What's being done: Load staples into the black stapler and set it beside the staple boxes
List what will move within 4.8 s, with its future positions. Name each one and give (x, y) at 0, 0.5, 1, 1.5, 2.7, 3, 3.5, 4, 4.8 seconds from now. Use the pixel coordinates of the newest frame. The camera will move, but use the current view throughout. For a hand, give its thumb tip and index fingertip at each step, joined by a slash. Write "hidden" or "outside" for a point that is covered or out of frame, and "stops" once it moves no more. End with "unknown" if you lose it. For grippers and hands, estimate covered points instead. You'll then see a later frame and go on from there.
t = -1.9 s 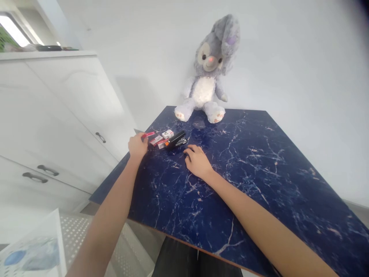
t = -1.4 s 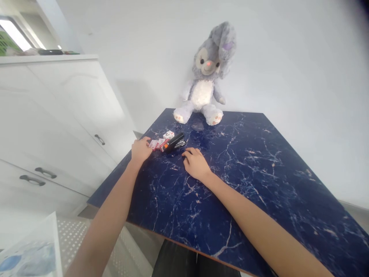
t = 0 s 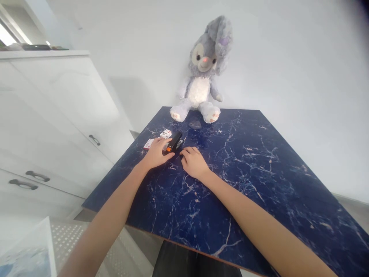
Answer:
black stapler with orange button: (173, 143) (174, 139) (170, 141) (173, 139) (221, 166) (223, 164) (221, 161) (215, 163) (227, 164)
red and white staple box: (154, 142) (154, 142) (154, 142) (154, 142) (200, 152) (199, 150) (198, 150) (198, 148) (217, 174)
red and white staple box: (159, 144) (159, 144) (159, 144) (159, 144) (207, 156) (207, 154) stops
staple box with red-bordered label: (148, 144) (148, 144) (148, 144) (148, 144) (195, 146) (193, 145) stops
small white box with black picture: (166, 134) (166, 134) (166, 134) (166, 134) (220, 156) (224, 154) stops
left hand: (173, 153)/(172, 139) (172, 148)/(171, 137) (174, 150)/(171, 132) (188, 157)/(193, 146) (199, 161)/(203, 159) (198, 161)/(202, 161) (196, 166)/(200, 161) (192, 157)/(196, 151) (205, 176)/(210, 170)
right hand: (184, 157)/(180, 155) (184, 157)/(180, 155) (200, 170)/(194, 161) (222, 163)/(218, 156) (213, 174)/(218, 164) (217, 173)/(220, 165) (232, 172)/(231, 166) (246, 163)/(249, 168) (216, 183)/(214, 172)

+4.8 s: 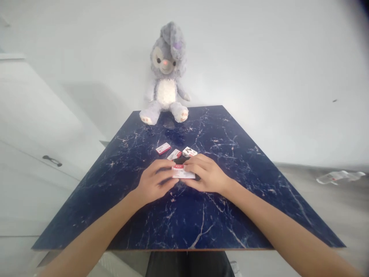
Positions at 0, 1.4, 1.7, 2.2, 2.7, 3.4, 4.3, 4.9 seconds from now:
red and white staple box: (183, 172) (172, 161) (167, 159) (170, 162) (169, 161) (170, 164) (170, 160) (176, 165)
silver strip of staples: hidden hidden hidden hidden hidden (183, 162) (198, 152) hidden
left hand: (173, 177)/(176, 170) (164, 161)/(166, 158) (162, 157)/(163, 155) (166, 160)/(166, 160) (165, 160)/(166, 158) (164, 160)/(167, 160) (166, 160)/(166, 157) (172, 172)/(170, 164)
right hand: (185, 181)/(182, 171) (192, 160)/(188, 156) (193, 159)/(193, 157) (193, 162)/(190, 160) (191, 167)/(186, 165) (188, 171)/(184, 168) (204, 150)/(197, 152) (189, 164)/(184, 161)

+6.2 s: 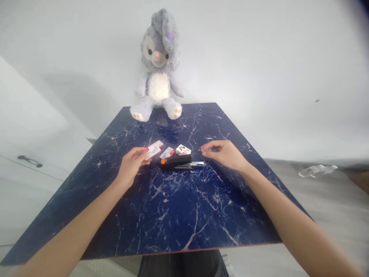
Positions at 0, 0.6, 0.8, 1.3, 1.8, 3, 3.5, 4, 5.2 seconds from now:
black stapler with orange button: (176, 162) (176, 162) (176, 162) (176, 162) (176, 162) (176, 162) (175, 161) (175, 162) (187, 176)
red and white staple box: (152, 152) (154, 154) (154, 154) (155, 154) (156, 155) (155, 165) stops
silver strip of staples: (202, 150) (199, 162) (200, 162) (200, 163) (199, 163) (198, 164) (197, 161) hidden hidden
left hand: (150, 152)/(148, 150) (152, 153)/(150, 152) (152, 153)/(150, 152) (153, 154)/(151, 153) (153, 155)/(152, 153) (164, 170)/(164, 154) (164, 170)/(162, 152) (163, 170)/(163, 153) (154, 168)/(159, 160)
right hand: (203, 154)/(202, 153) (199, 166)/(196, 162) (198, 166)/(195, 158) (198, 166)/(195, 159) (198, 166)/(195, 159) (209, 164)/(213, 168) (207, 160)/(206, 164) (193, 170)/(195, 167) (195, 170)/(188, 161)

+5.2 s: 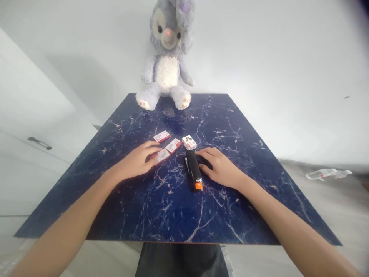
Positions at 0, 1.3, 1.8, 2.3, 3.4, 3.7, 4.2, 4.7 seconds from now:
red and white staple box: (161, 156) (182, 178) (182, 178) hidden hidden hidden hidden hidden
red and white staple box: (174, 145) (174, 145) (178, 152) hidden hidden hidden hidden hidden
staple box with red-bordered label: (161, 136) (166, 148) (176, 145) (182, 175) (185, 176) (185, 178) stops
small white box with black picture: (189, 142) (189, 144) (189, 143) (189, 144) (189, 143) (189, 143) (189, 140) (178, 142)
left hand: (159, 159)/(165, 150) (169, 158)/(172, 139) (179, 158)/(180, 134) (187, 192)/(191, 153) (185, 192)/(181, 155) (186, 194)/(182, 157) (175, 164)/(173, 142) (176, 149)/(174, 138)
right hand: (202, 164)/(195, 154) (192, 150)/(187, 140) (192, 150)/(187, 139) (192, 150)/(187, 138) (192, 150)/(187, 139) (192, 150)/(187, 139) (192, 149)/(192, 134) (192, 151)/(187, 136)

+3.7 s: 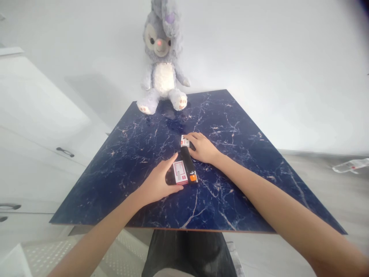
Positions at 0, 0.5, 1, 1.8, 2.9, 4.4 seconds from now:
black stapler with orange button: (189, 165) (189, 165) (189, 165) (188, 164) (189, 164) (248, 117)
staple box with red-bordered label: (180, 172) (180, 174) (180, 174) (178, 183) (180, 173) (235, 121)
small white box with black picture: (185, 141) (184, 138) (173, 141) (172, 161) (176, 158) (234, 112)
left hand: (181, 187)/(177, 154) (168, 160)/(166, 140) (171, 147)/(170, 137) (179, 199)/(169, 157) (180, 187)/(168, 156) (234, 131)/(233, 118)
right hand: (188, 147)/(183, 137) (187, 146)/(186, 132) (187, 148)/(180, 134) (196, 150)/(192, 155) (195, 150)/(189, 155) (249, 118)/(247, 115)

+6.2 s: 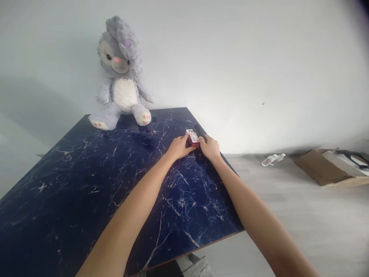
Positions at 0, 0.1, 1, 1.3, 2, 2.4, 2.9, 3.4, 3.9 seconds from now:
black stapler with orange button: (199, 134) (199, 135) (182, 141) (132, 155) (86, 161) (88, 162) stops
staple box with red-bordered label: (194, 138) (194, 139) (175, 146) (119, 159) (68, 161) stops
small white box with black picture: (190, 132) (189, 133) (170, 139) (122, 149) (82, 149) (88, 149) stops
left hand: (195, 148)/(191, 136) (195, 148)/(191, 136) (177, 155)/(171, 138) (123, 167)/(125, 148) (54, 169)/(59, 154) (51, 165)/(60, 163) (67, 170)/(61, 182) (70, 169)/(60, 180) (70, 170)/(58, 180)
right hand: (201, 137)/(201, 137) (201, 138)/(200, 140) (183, 145)/(183, 144) (134, 160)/(134, 159) (96, 169)/(95, 149) (98, 166)/(104, 158) (111, 159)/(106, 154) (123, 150)/(116, 146) (124, 153)/(114, 151)

